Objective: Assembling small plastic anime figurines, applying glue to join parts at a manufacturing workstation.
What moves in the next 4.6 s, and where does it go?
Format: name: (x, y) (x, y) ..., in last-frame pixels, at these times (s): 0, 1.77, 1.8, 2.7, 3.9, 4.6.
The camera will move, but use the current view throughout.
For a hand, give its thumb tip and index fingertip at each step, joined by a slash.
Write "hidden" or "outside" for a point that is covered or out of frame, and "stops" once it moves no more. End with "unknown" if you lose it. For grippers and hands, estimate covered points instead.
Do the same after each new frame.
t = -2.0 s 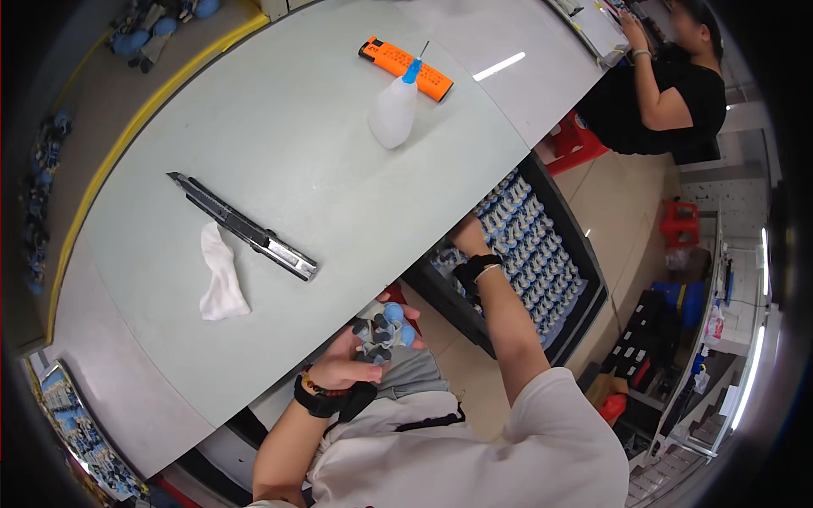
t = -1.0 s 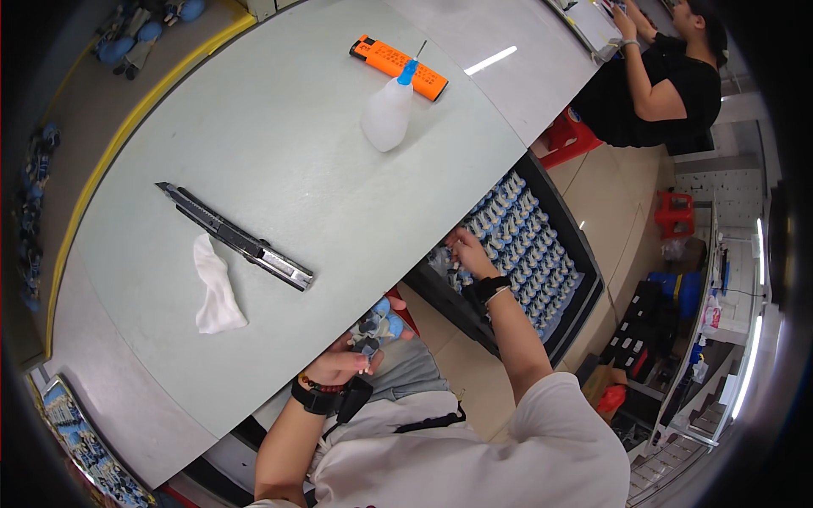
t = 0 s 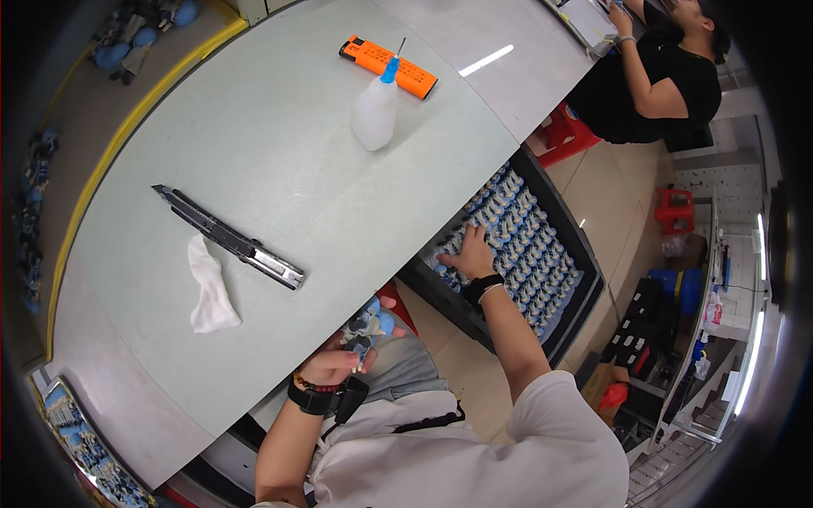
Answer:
bunch of blue-haired figurines: (367, 330) (388, 353) (391, 361) (193, 490) hidden (251, 484)
bunch of blue-haired figurines: (455, 251) (512, 275) (518, 284) (63, 232) (61, 173) (67, 160)
left hand: (356, 359)/(361, 281) (377, 392)/(388, 314) (381, 399)/(393, 321) outside/(165, 467) outside/(208, 451) outside/(237, 453)
right hand: (444, 257)/(470, 225) (515, 286)/(516, 239) (525, 296)/(524, 242) (100, 277)/(58, 196) (62, 194)/(49, 154) (56, 157)/(58, 129)

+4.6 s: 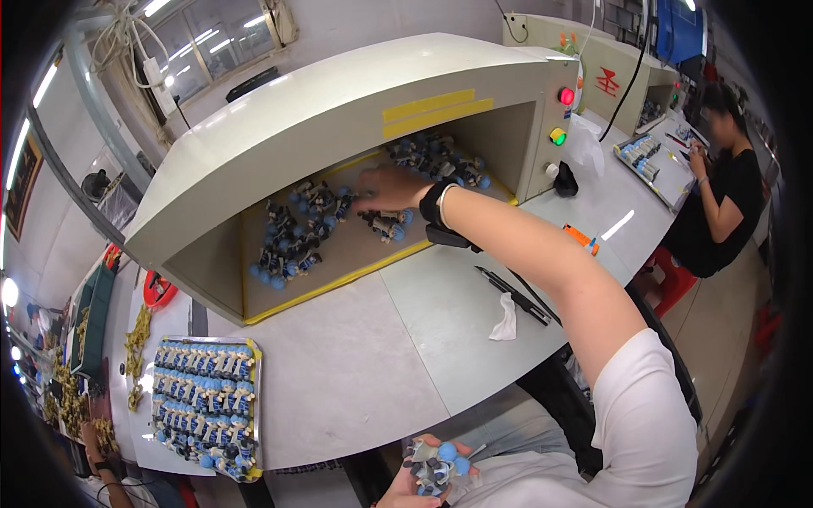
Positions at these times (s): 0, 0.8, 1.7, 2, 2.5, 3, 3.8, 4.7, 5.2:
bunch of blue-haired figurines: (436, 466) (342, 398) hidden hidden hidden hidden hidden hidden hidden
left hand: (441, 502)/(435, 443) (365, 435)/(341, 363) (371, 174)/(352, 144) (364, 181)/(347, 152) (355, 167)/(344, 162) (356, 169)/(351, 158) (373, 182)/(366, 164) (476, 421)/(467, 374) (478, 421)/(475, 374)
right hand: (367, 210)/(364, 193) (478, 362)/(470, 335) (587, 304)/(588, 307) (583, 308)/(584, 309) (584, 306)/(586, 307) (584, 307)/(585, 308) (639, 313)/(635, 307) (600, 366)/(617, 327) (602, 360)/(620, 328)

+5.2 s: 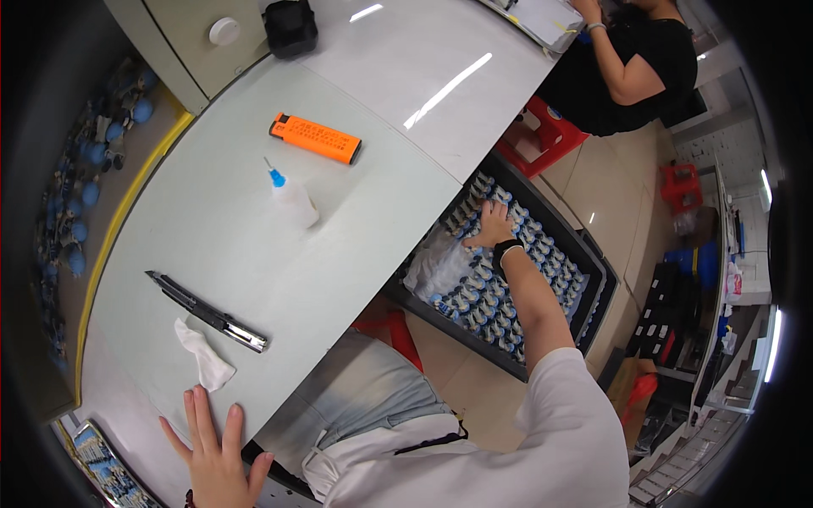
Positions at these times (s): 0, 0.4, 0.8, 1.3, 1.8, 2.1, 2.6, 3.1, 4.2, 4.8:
row of blue-haired figurines: (490, 207) (484, 211) (475, 221) (475, 401) outside outside (127, 505) (203, 507) (64, 305) (46, 299)
left hand: (267, 458)/(233, 406) (267, 458)/(236, 406) (266, 453)/(239, 409) outside/(156, 436) (155, 360)/(181, 378) (421, 237)/(526, 301) (140, 373)/(164, 386) (171, 461)/(175, 456) (58, 268)/(69, 274) (70, 280)/(65, 268)
right hand: (467, 246)/(484, 201) (464, 245)/(483, 201) (468, 243)/(484, 200) (494, 427)/(551, 298) outside outside outside (215, 476)/(197, 472) (236, 427)/(214, 416) (242, 441)/(238, 437)

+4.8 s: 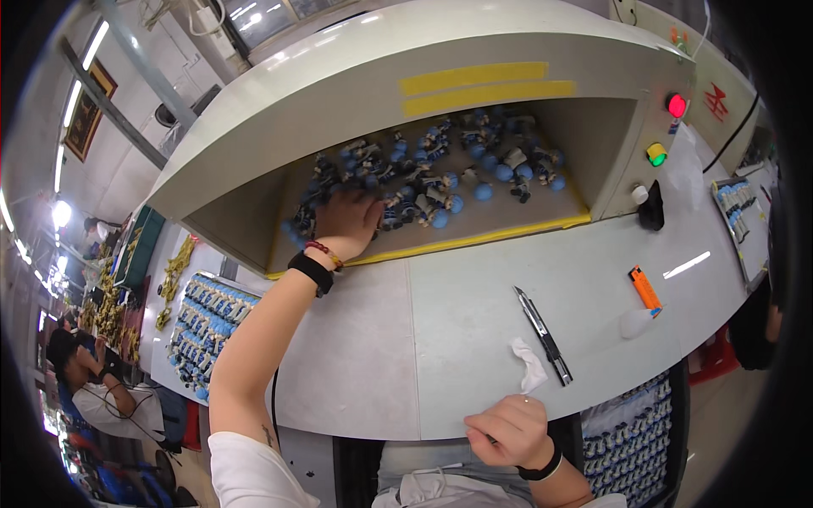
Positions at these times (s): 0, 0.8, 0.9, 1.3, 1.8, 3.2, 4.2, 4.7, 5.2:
left hand: (378, 210)/(373, 196) (385, 244)/(378, 206) (447, 325)/(454, 267) (422, 453)/(466, 423) (415, 458)/(457, 421) unknown
right hand: (472, 428)/(475, 423) (610, 464)/(602, 448) (674, 446)/(674, 429) (677, 398)/(687, 396) (650, 396)/(666, 378) (617, 397)/(637, 372) (617, 401)/(630, 374) (617, 403)/(626, 379) (621, 398)/(634, 376)

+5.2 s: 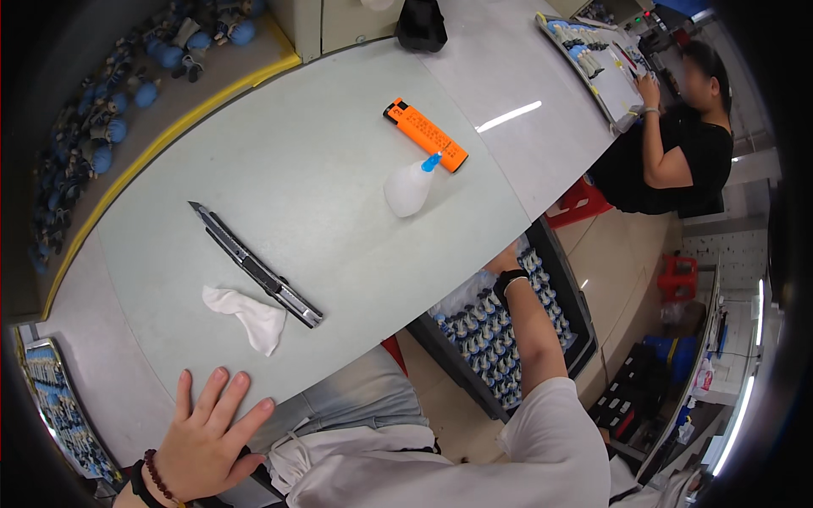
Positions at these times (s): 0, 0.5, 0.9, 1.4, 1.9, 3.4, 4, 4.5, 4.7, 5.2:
large bunch of blue-haired figurines: hidden hidden (511, 252) (541, 303) (101, 393) (30, 200) (37, 289) (344, 424) (377, 397) (401, 395)
right hand: (473, 260)/(479, 233) (471, 257)/(477, 236) (478, 261)/(489, 244) (554, 314)/(559, 294) (185, 478)/(126, 462) (37, 159)/(34, 158) (32, 239)/(37, 254) (355, 443)/(351, 423) (399, 390)/(390, 384) (431, 380)/(420, 375)

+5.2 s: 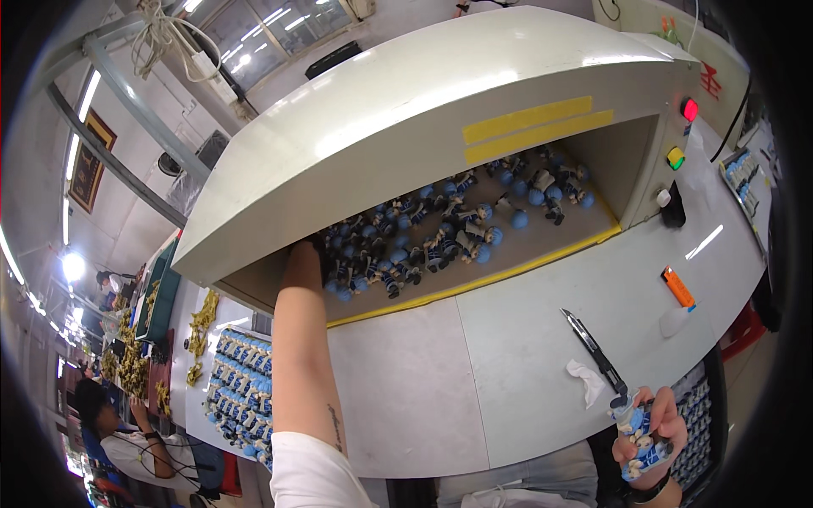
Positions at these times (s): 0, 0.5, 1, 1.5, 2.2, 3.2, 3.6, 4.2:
large bunch of blue-haired figurines: (639, 437) (631, 439) (625, 440) (633, 446) (600, 410) (628, 380) (597, 413) (624, 434)
right hand: (665, 417)/(658, 418) (657, 423)/(649, 424) (651, 428)/(642, 429) (653, 437)/(646, 432) (598, 442)/(606, 427) (636, 398)/(635, 392) (586, 427)/(594, 420) (631, 430)/(624, 417)

